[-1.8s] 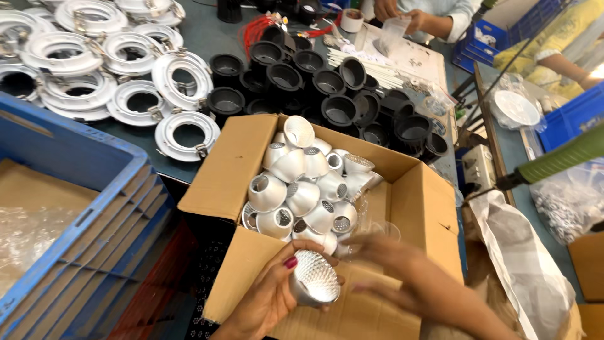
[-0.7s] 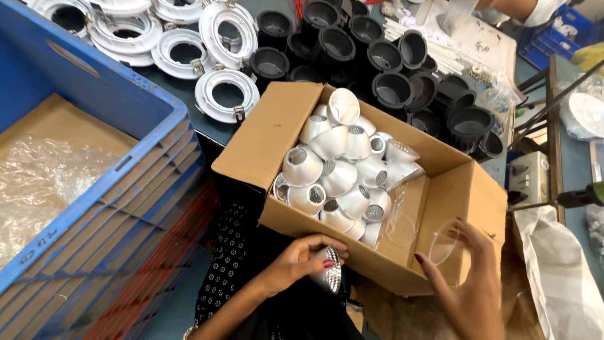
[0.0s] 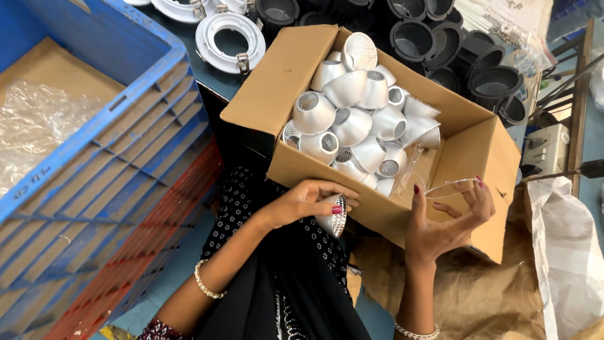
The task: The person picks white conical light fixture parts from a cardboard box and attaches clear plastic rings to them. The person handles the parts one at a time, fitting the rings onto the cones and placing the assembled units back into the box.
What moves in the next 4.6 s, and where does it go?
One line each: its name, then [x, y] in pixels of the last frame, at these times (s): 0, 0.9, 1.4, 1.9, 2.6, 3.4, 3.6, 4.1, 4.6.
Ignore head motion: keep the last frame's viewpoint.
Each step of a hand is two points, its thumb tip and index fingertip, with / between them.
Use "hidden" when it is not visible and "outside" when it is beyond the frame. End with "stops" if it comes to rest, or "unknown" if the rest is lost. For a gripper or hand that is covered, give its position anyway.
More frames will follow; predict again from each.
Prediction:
white conical reflector: [331, 215] [292, 263] [290, 241] [292, 231] [290, 232] [299, 211] [298, 213] [291, 212] [294, 225]
clear plastic ring: [450, 188] [311, 269] [311, 247] [303, 229] [301, 229] [305, 208] [304, 208] [298, 207] [300, 221]
left hand: [335, 211]/[355, 197] [273, 252]/[294, 239] [287, 259]/[301, 217] [286, 252]/[299, 208] [295, 253]/[306, 207] [290, 215]/[294, 191] [290, 213]/[293, 190] [282, 202]/[290, 195] [271, 198]/[307, 199]
right hand: [417, 184]/[477, 185] [296, 300]/[318, 237] [291, 280]/[323, 217] [286, 266]/[316, 207] [291, 261]/[313, 202] [303, 232]/[317, 200] [295, 234]/[310, 201] [288, 233]/[300, 198] [279, 253]/[293, 205]

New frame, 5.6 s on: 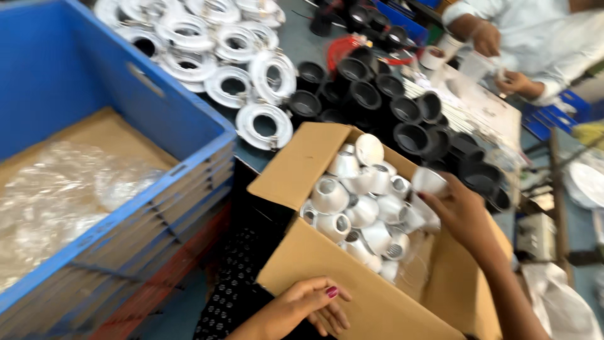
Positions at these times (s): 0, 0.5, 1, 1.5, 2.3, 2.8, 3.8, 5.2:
white conical reflector: [428, 183] [423, 192] [423, 192] [423, 192] [408, 181] [406, 187] stops
clear plastic ring: [431, 179] [423, 192] [423, 192] hidden hidden hidden hidden hidden
open cardboard box: [382, 241] [382, 241] [382, 241] [382, 241] [382, 241] [383, 232] [380, 213] [369, 232]
left hand: [329, 290]/[345, 299] [332, 279]/[345, 298] [331, 273]/[344, 295] [323, 275]/[338, 295] [328, 286]/[339, 297] outside/[360, 334] [365, 220]/[373, 214] outside
right hand: [421, 195]/[435, 174] [456, 213]/[455, 210] [431, 236]/[432, 226] [412, 228]/[430, 210] [410, 182]/[411, 170] [434, 206]/[435, 179] [440, 253]/[445, 247] [432, 262]/[439, 257]

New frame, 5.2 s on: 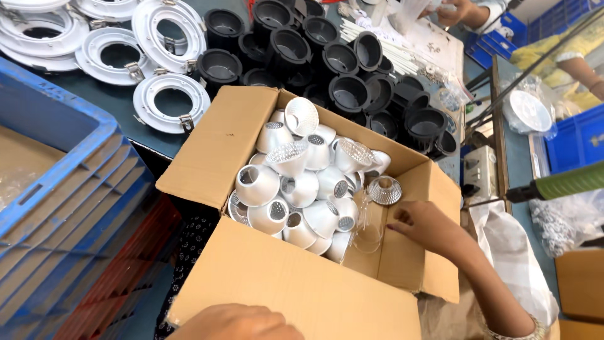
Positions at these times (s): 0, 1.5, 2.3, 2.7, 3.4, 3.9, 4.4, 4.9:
clear plastic ring: hidden hidden hidden [334, 238] [301, 247] [298, 240] [304, 243] [294, 242]
stack of clear plastic rings: hidden hidden hidden hidden hidden [375, 211] [383, 222] [375, 228]
left hand: outside [296, 252]/[310, 250] [284, 250]/[299, 249] [304, 239]/[323, 207] [311, 253]/[318, 233] [304, 245]/[313, 235] [300, 250]/[311, 241] [295, 251]/[304, 241]
right hand: [390, 227]/[397, 221] [400, 183]/[399, 178] [399, 192]/[404, 183] [350, 239]/[348, 223] [370, 179]/[372, 182] [380, 220]/[370, 191] [389, 232]/[381, 217] [377, 240]/[373, 214]

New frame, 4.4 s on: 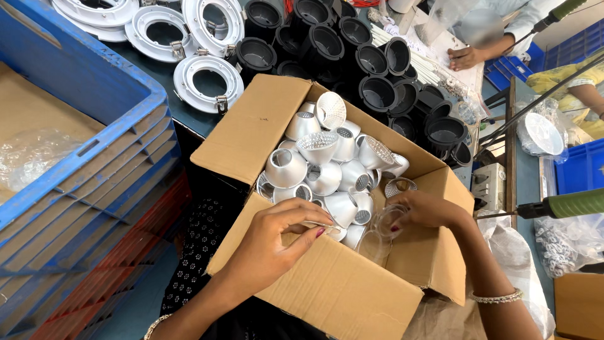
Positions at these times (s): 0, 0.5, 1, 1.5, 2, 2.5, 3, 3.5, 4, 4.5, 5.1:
clear plastic ring: [323, 225] [313, 223] [316, 227] [315, 228] [318, 227] [316, 230] [304, 228] [286, 217] [257, 214] [257, 221] [259, 231]
stack of clear plastic rings: [390, 222] [380, 227] [378, 242] [376, 242] [381, 218] [385, 245] [376, 243] [412, 221] [327, 126] [301, 150] [301, 150]
left hand: [318, 232]/[329, 224] [313, 232]/[322, 224] [314, 235]/[323, 227] [315, 234]/[322, 226] [316, 236]/[325, 227] [315, 238]/[324, 228] [306, 235]/[312, 225] [293, 222]/[306, 211] [251, 208]/[264, 198] [252, 213]/[266, 204] [255, 216]/[268, 209]
right hand: [395, 231]/[388, 216] [382, 238]/[380, 214] [379, 246]/[371, 229] [373, 255]/[369, 230] [382, 227]/[369, 212] [390, 253]/[381, 236] [378, 253]/[373, 221] [410, 227]/[406, 202] [327, 114]/[316, 107] [309, 145]/[310, 126] [388, 202]/[389, 203]

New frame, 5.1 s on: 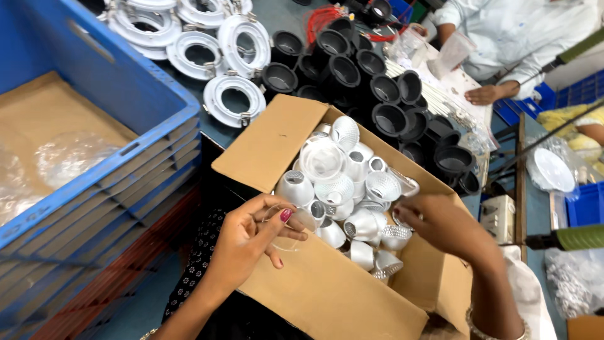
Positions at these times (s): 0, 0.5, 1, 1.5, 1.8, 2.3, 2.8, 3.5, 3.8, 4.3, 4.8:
clear plastic ring: [286, 229] [309, 229] [356, 288] [338, 256] [340, 262] [339, 277] [331, 277] [325, 275] [326, 249] [326, 248] [381, 256]
white conical reflector: [396, 236] [397, 242] [354, 254] [324, 252] [321, 257] [317, 265] [320, 268] [314, 272] [319, 252] [319, 251] [376, 257]
left hand: [284, 215]/[295, 210] [309, 218]/[316, 216] [356, 265]/[360, 267] [337, 265]/[339, 254] [328, 251]/[343, 240] [314, 281]/[329, 238] [316, 290]/[330, 247] [316, 303]/[339, 254] [320, 245]/[323, 228] [321, 244]/[322, 232] [332, 248]/[349, 255]
right hand: [402, 216]/[403, 217] [392, 237]/[402, 248] [355, 292]/[350, 275] [310, 290]/[354, 246] [309, 290]/[358, 239] [322, 309]/[351, 248] [313, 316]/[339, 250] [312, 306]/[333, 246] [299, 275]/[328, 239] [302, 275]/[326, 244] [364, 275]/[392, 252]

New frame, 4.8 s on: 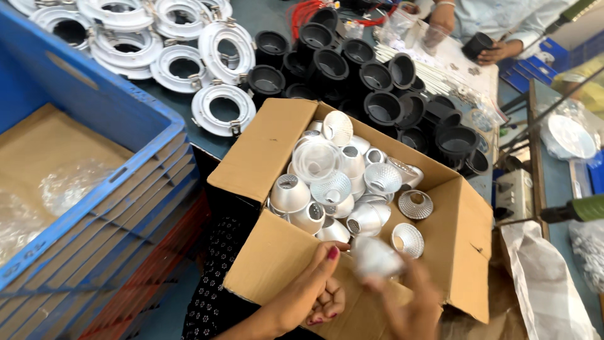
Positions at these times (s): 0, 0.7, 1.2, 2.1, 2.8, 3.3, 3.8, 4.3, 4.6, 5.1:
clear plastic ring: [380, 257] [393, 189] stops
white conical reflector: [376, 258] [394, 192] stops
white conical reflector: hidden hidden [424, 205] [254, 218] [252, 220] [254, 223] [259, 219] [297, 243] [320, 262] [310, 264]
clear plastic ring: hidden hidden hidden hidden hidden [312, 176] [319, 170] [317, 256] [334, 266] [340, 271]
left hand: [329, 253]/[349, 257] [310, 246]/[326, 242] [311, 243]/[324, 237] [224, 206]/[264, 196] [221, 208]/[256, 199] [224, 211]/[255, 194] [227, 206]/[257, 190] [272, 232]/[294, 209] [308, 258]/[326, 232] [310, 288]/[323, 234]
right hand: [367, 276]/[394, 250] [391, 202]/[388, 198] [412, 219]/[431, 212] [303, 180]/[302, 147] [318, 202]/[308, 156] [314, 204]/[309, 156] [317, 196]/[315, 146] [311, 295]/[324, 223] [316, 299]/[342, 235] [323, 303]/[350, 238]

